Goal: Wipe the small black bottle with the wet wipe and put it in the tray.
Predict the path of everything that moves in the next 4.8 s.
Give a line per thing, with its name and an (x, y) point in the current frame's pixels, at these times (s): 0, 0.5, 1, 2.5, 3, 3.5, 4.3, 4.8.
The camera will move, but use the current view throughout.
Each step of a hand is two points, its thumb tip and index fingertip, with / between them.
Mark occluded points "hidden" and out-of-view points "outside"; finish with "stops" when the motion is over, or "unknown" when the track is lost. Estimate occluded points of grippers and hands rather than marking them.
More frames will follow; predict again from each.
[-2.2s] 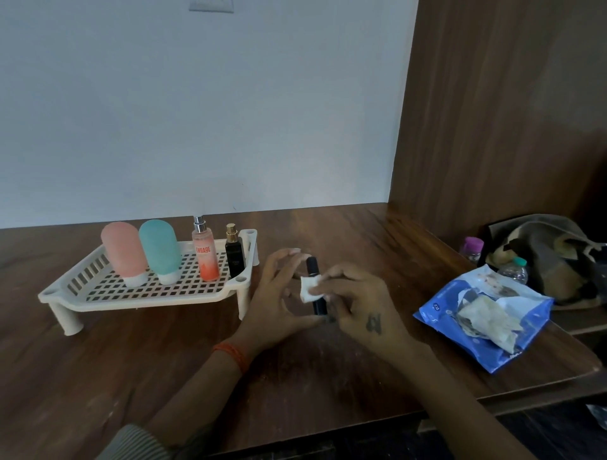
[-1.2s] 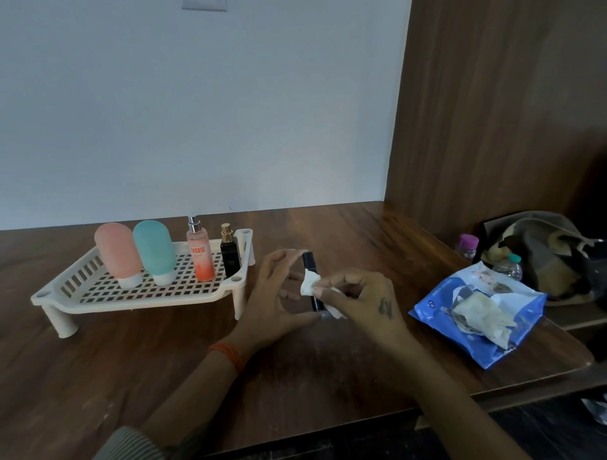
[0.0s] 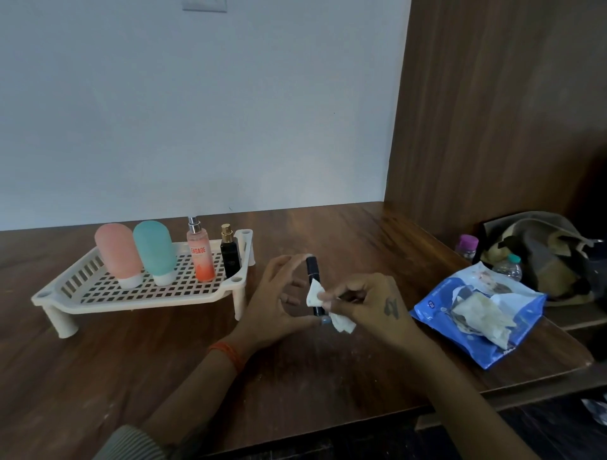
small black bottle: (315, 286) (313, 283) (312, 283) (309, 292) (308, 298) stops
white wet wipe: (324, 304) (310, 303) (322, 288) hidden (324, 289) (311, 276) (313, 298) (328, 293)
left hand: (329, 318)/(311, 251) (325, 314)/(310, 250) (329, 317)/(307, 245) (311, 286)/(310, 278) (315, 294)/(316, 278) (318, 294)/(310, 288) (318, 300)/(311, 288) (313, 304)/(310, 289)
right hand: (324, 299)/(319, 289) (318, 313)/(311, 307) (321, 284)/(318, 278) unknown

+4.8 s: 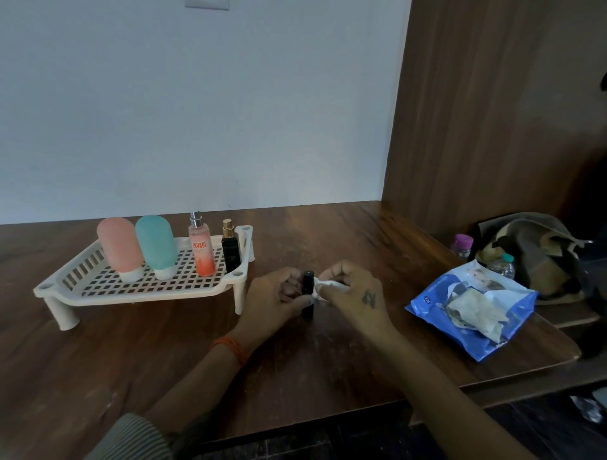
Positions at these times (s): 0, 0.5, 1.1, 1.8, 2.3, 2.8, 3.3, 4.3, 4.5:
small black bottle: (308, 293) (308, 295) (308, 294) (315, 250) (265, 213) (137, 205) (22, 148) (60, 232) (64, 232)
white wet wipe: (327, 287) (342, 284) (338, 300) stops
left hand: (313, 298)/(309, 284) (318, 297)/(310, 274) (314, 296)/(305, 271) (321, 287)/(302, 249) (259, 273)/(243, 236) (144, 271)/(142, 231) (49, 252)/(52, 227) (53, 270)/(61, 246) (54, 266)/(61, 241)
right hand: (318, 285)/(320, 283) (336, 276)/(341, 273) (315, 274)/(317, 260) (314, 249)/(309, 245) (264, 226)/(259, 220) (153, 218)/(156, 210) (57, 170)/(57, 165) (74, 239)/(71, 238) (75, 242)/(74, 237)

